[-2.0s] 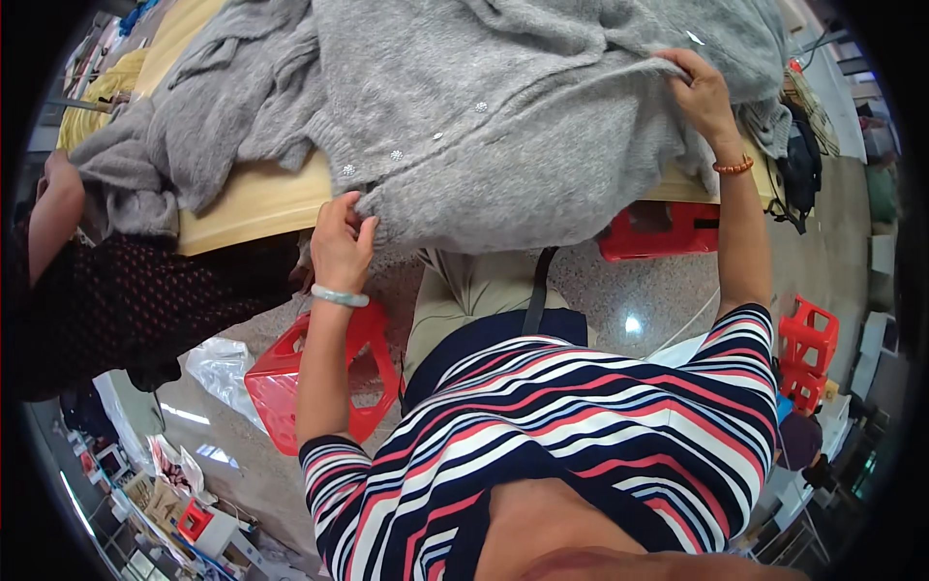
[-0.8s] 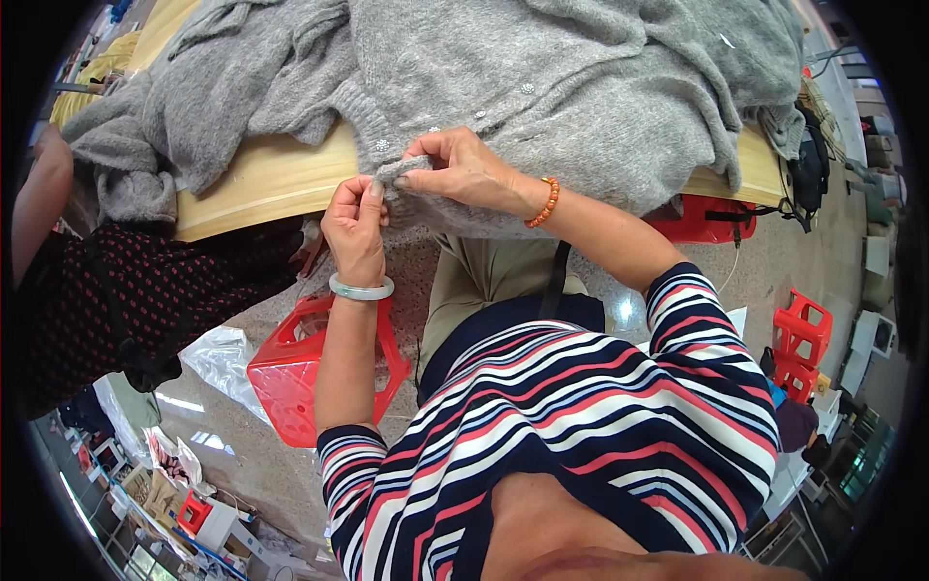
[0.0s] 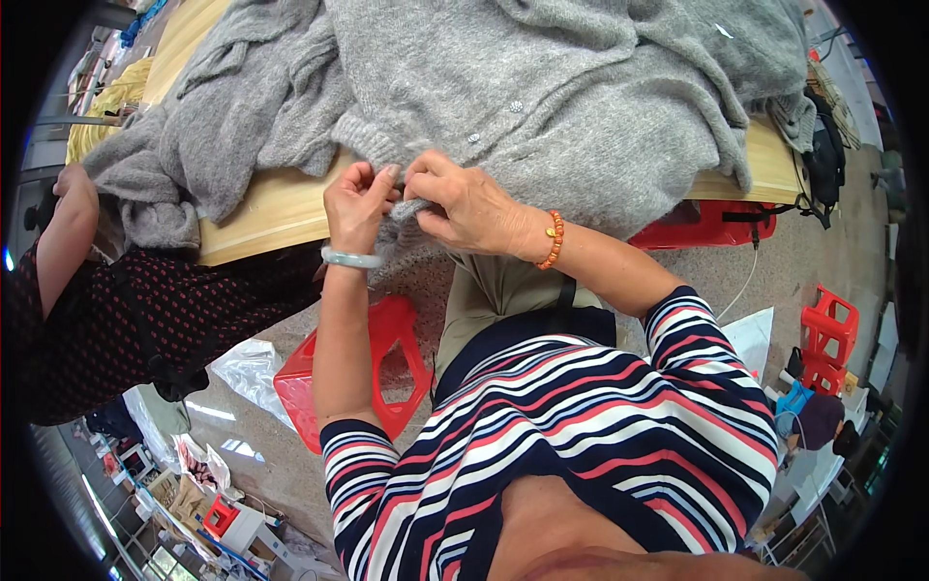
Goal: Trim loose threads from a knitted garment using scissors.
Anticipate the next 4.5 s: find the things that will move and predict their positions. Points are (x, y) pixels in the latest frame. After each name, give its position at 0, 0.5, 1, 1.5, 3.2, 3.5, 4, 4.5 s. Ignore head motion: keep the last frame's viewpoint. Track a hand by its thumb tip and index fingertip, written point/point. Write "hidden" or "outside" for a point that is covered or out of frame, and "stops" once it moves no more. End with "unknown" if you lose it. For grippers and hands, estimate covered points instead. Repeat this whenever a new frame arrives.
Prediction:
gray knitted cardigan with buttons: (530, 109) (508, 104) (500, 94) (499, 89) (541, 113) (537, 114) (540, 116) (544, 120)
left hand: (393, 170)/(387, 175) (414, 168)/(414, 172) (426, 178)/(430, 180) (426, 196)/(412, 176) (399, 193)/(405, 188) (380, 204)/(382, 198) (442, 197)/(437, 180) (439, 198)/(438, 188)
right hand: (426, 215)/(415, 196) (436, 183)/(417, 166) (446, 180)/(428, 166) (444, 177)/(430, 160) (426, 199)/(421, 193) (448, 198)/(452, 188) (460, 193)/(457, 181) (455, 193)/(456, 188)

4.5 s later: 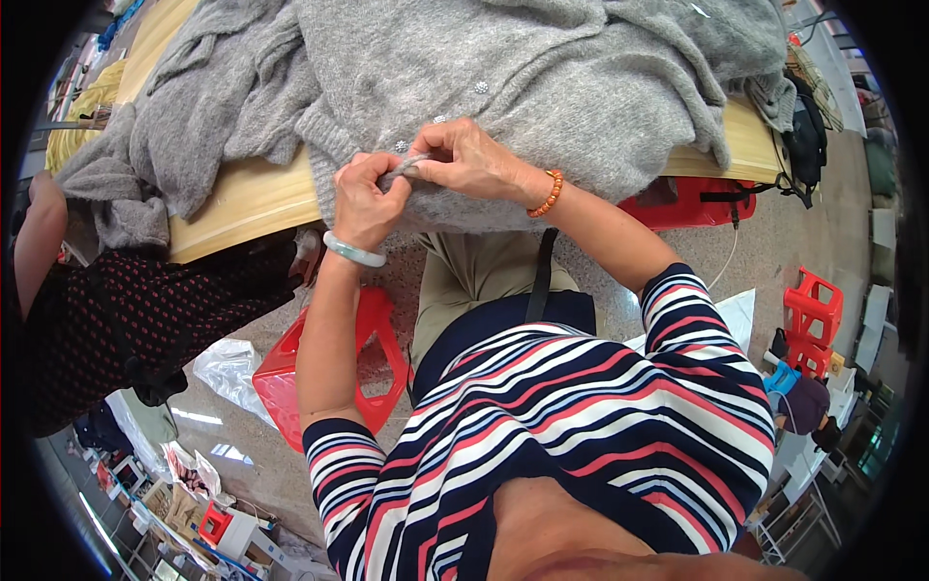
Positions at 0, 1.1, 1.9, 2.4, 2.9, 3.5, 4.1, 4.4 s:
gray knitted cardigan with buttons: (505, 94) (473, 61) (481, 61) (478, 63) stops
left hand: (399, 177)/(398, 167) (413, 147)/(416, 144) (440, 147)/(432, 139) (434, 129)/(428, 127) (430, 125)/(423, 126) (423, 145)/(416, 136) (414, 144)/(410, 140) (412, 142)/(410, 140)
right hand: (414, 170)/(416, 166) (444, 157)/(445, 154) (450, 154)/(444, 147) (449, 135)/(437, 122) (439, 138)/(420, 124) (435, 145)/(420, 130) (434, 144)/(421, 137) (437, 144)/(424, 138)

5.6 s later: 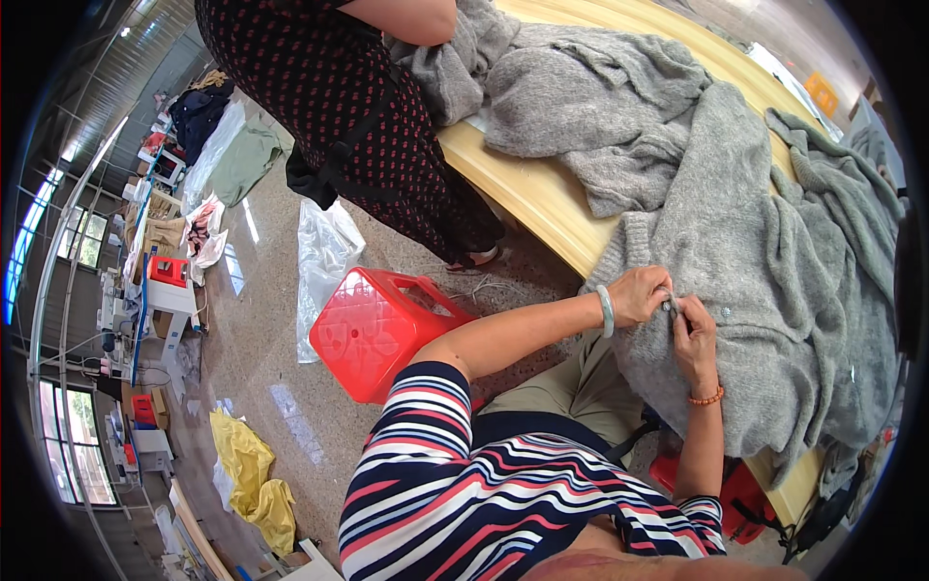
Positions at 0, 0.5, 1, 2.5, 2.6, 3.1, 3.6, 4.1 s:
gray knitted cardigan with buttons: (733, 293) (730, 293) (732, 318) (728, 324) (735, 322) (754, 314) (750, 312) (741, 325)
left hand: (663, 294)/(663, 291) (661, 297)/(663, 293) (652, 289)/(654, 289) (636, 298)/(645, 281) (658, 327)/(671, 307) (646, 310)/(645, 305) (639, 306)/(637, 299) (650, 306)/(660, 299)
right hand: (679, 314)/(675, 309) (672, 315)/(674, 317) (665, 307)/(663, 302) (674, 331)/(677, 322) (675, 332)/(677, 321) (663, 325)/(669, 321) (656, 322)/(663, 316) (664, 334)/(668, 326)

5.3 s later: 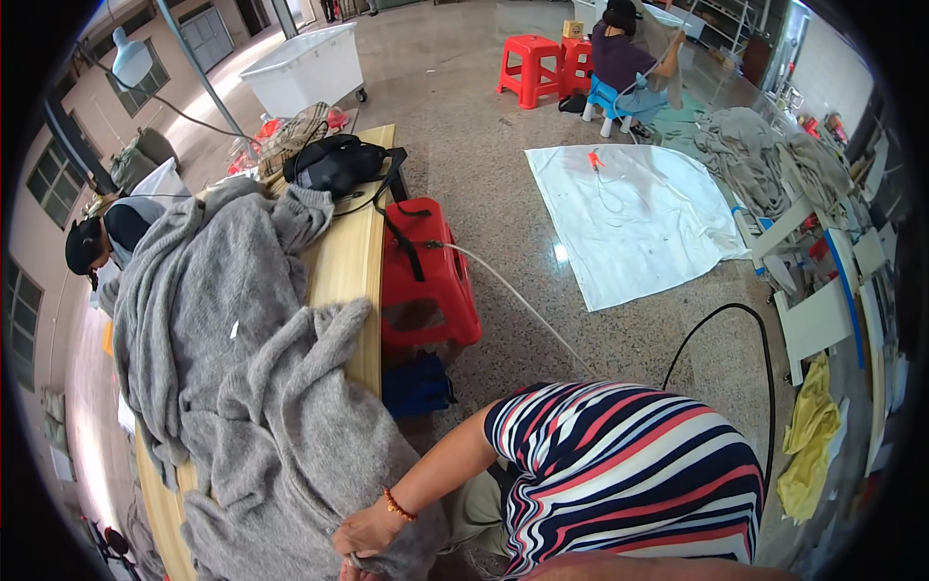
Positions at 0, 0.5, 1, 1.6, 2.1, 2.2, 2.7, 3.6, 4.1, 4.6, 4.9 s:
gray knitted cardigan with buttons: (298, 465) (296, 483) (302, 486) (309, 492) (313, 495) (313, 497) (314, 501) (319, 501) (322, 503) (321, 503) (326, 497)
left hand: (346, 573)/(353, 560) (356, 565)/(363, 560) (361, 556)/(356, 552) (359, 557)/(355, 552) (368, 558)/(355, 552) (369, 558)/(357, 553) (364, 558)/(362, 555) (366, 561)/(361, 557) (367, 561)/(365, 557) (374, 559)/(370, 558) (380, 575)/(375, 578)
right hand: (365, 560)/(356, 556) (368, 554)/(363, 552) (369, 548)/(363, 547) (369, 550)/(355, 549) (366, 549)/(354, 546) (368, 549)/(357, 547) (373, 546)/(365, 546) (373, 544)/(370, 542) (369, 546)/(364, 546) (369, 552)/(367, 545) (366, 527)/(362, 528)

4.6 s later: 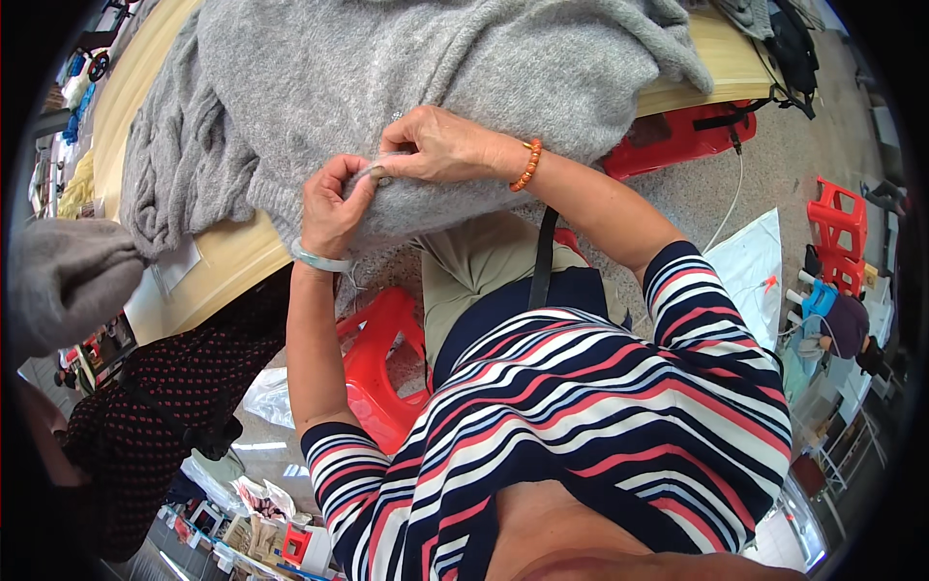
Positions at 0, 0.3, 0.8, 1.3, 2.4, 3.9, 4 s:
gray knitted cardigan with buttons: (431, 76) (442, 79) (459, 64) (441, 67) (449, 29) (437, 63) (437, 61)
left hand: (371, 176)/(368, 170) (347, 194)/(338, 190) (399, 167)/(395, 160) (405, 175)/(401, 169) (376, 130)/(382, 129) (393, 139)/(394, 134) (392, 139)/(394, 135)
right hand: (389, 170)/(395, 160) (427, 150)/(419, 143) (420, 161)/(416, 153) (423, 165)/(420, 153) (404, 154)/(396, 134) (437, 132)/(428, 124) (433, 132)/(425, 125)

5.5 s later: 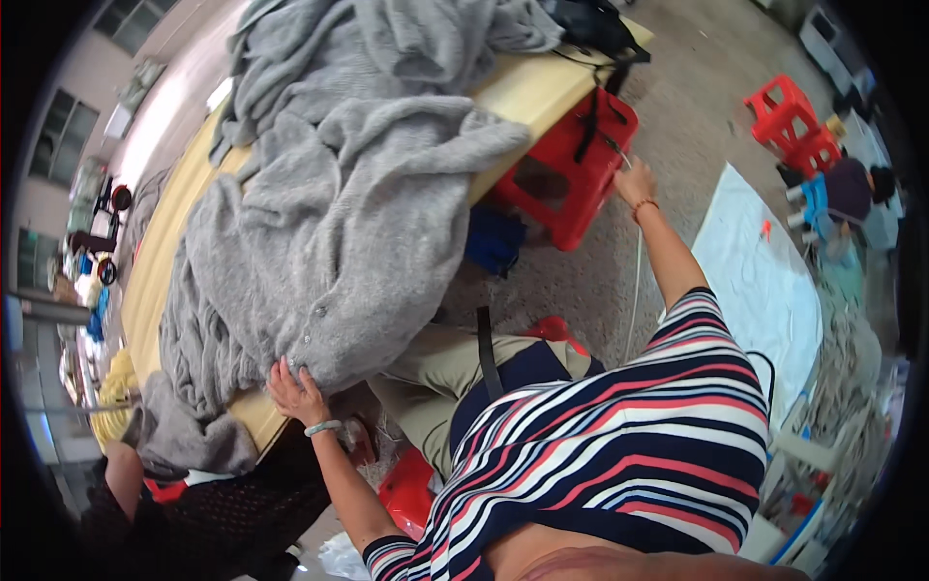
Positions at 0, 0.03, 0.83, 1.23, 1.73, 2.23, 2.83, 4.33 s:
gray knitted cardigan with buttons: (341, 240) (345, 240) (338, 249) (328, 264) (327, 271) (332, 269) (327, 271) (342, 269)
red air blow gun with hose: (602, 138) (606, 135) (652, 99) (449, 154) (435, 189) (450, 200) (450, 246) (435, 294)
left hand: (301, 369)/(281, 358) (302, 370)/(282, 358) (303, 364)/(269, 360) (288, 381)/(272, 376) (333, 303)/(327, 298) (331, 308)/(329, 306) (337, 310)/(324, 305) (337, 303)/(326, 292)
right hand: (611, 162)/(626, 149) (618, 166)/(635, 157) (655, 192)/(637, 198) (555, 224)/(543, 227) (463, 238)/(464, 214) (455, 233)/(459, 221) (449, 268)/(444, 249) (443, 318)/(442, 297)

